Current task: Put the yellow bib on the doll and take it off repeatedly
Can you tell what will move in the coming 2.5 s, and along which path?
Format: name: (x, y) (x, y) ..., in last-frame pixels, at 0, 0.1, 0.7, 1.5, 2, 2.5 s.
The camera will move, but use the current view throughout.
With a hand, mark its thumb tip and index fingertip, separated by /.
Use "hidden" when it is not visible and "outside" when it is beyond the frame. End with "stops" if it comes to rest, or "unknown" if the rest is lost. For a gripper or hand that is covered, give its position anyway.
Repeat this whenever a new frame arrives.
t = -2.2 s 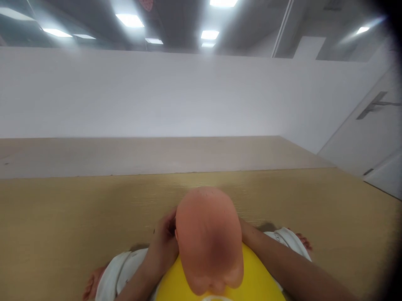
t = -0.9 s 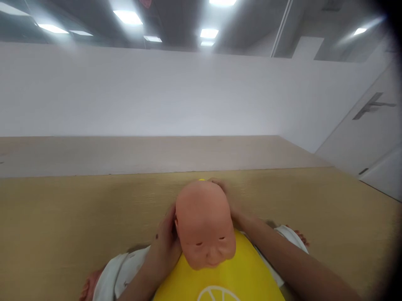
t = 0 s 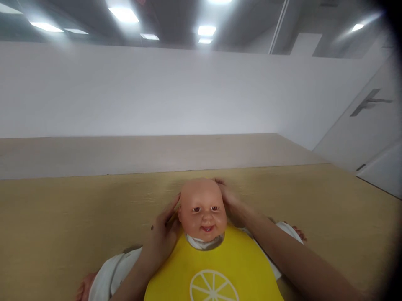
left hand: (182, 216)/(179, 196) (182, 217)/(179, 197) (183, 218)/(179, 199) (180, 217)/(179, 200) (174, 210)/(170, 194) (182, 229)/(188, 223)
right hand: (210, 185)/(212, 187) (210, 186)/(212, 189) (212, 190)/(211, 194) (215, 192)/(218, 197) (224, 174)/(232, 182) (192, 233)/(192, 229)

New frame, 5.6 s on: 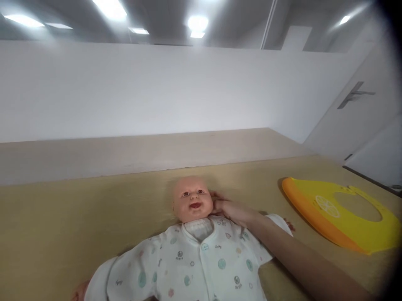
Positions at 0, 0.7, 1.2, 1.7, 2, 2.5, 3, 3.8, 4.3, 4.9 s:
baby doll in white patterned pajamas: (200, 263) (199, 258) (204, 260) (207, 255) (201, 227) (191, 196) (189, 182) (189, 175) (189, 181) (187, 190)
right hand: (211, 210)/(203, 198) (215, 217)/(204, 200) (216, 214)/(205, 193) (228, 179)/(213, 166) (224, 137)/(204, 143) (209, 117)/(194, 126) (200, 112)/(188, 123) (193, 109)/(184, 120) (194, 118)/(186, 127) (193, 130)/(187, 137)

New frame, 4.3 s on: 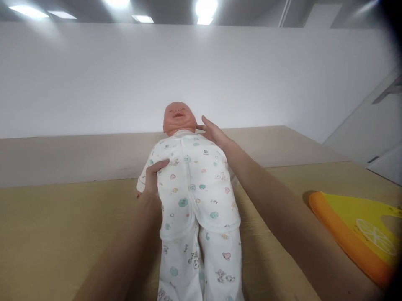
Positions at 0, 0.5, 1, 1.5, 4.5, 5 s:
baby doll in white patterned pajamas: (195, 196) (193, 205) (193, 206) (193, 205) (192, 216) (192, 216)
left hand: (171, 162)/(176, 158) (174, 171)/(182, 167) (175, 174)/(182, 171) (176, 173)/(182, 172) (157, 236)/(160, 227) (158, 236)/(161, 234)
right hand: (202, 115)/(191, 126) (201, 130)/(193, 137) (201, 140)/(192, 148) (201, 144)/(193, 152) (228, 223)/(224, 214) (232, 229)/(235, 236)

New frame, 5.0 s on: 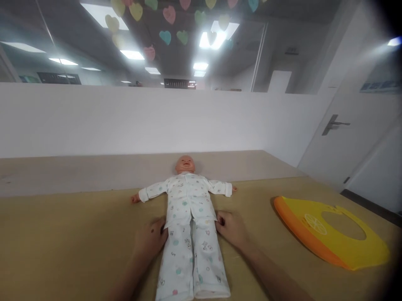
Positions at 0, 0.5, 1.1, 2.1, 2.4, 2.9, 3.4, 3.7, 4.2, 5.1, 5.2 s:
left hand: (166, 227)/(167, 228) (158, 206)/(164, 205) (159, 199)/(161, 197) (162, 200)/(164, 200) (162, 199)/(165, 200) (166, 213)/(167, 218) stops
right hand: (220, 223)/(222, 227) (220, 204)/(216, 203) (223, 191)/(221, 190) unknown

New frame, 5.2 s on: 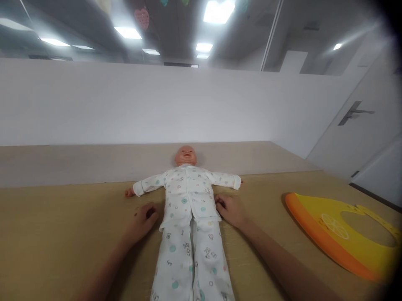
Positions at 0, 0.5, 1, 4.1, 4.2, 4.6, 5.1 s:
yellow bib with orange pocket: (339, 230) (339, 230) (339, 230) (303, 210) (294, 198) (260, 152) (187, 163)
left hand: (156, 213)/(154, 219) (158, 214)/(157, 217) (157, 215)/(158, 217) (161, 211)/(161, 215) (160, 212)/(161, 216) (160, 202)/(163, 203) (165, 161)/(167, 161)
right hand: (219, 204)/(216, 205) (220, 204)/(216, 205) (219, 204)/(216, 206) (328, 209)/(324, 207) (316, 189)/(311, 186) (279, 137)/(270, 135) (206, 137)/(196, 138)

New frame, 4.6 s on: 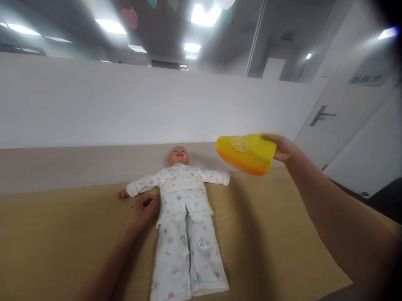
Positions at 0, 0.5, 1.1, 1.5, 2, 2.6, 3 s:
yellow bib with orange pocket: (245, 151) (180, 163) (174, 164) (174, 164) (174, 169) (183, 167) (186, 169)
left hand: (155, 202)/(158, 203) (159, 162)/(160, 163) (144, 150)/(164, 144) (155, 156)/(167, 142) unknown
right hand: (260, 138)/(253, 137) (198, 139)/(189, 139) (195, 142)/(185, 136) (195, 146)/(188, 139) (190, 151)/(190, 137) (201, 149)/(196, 134) (202, 145)/(196, 128)

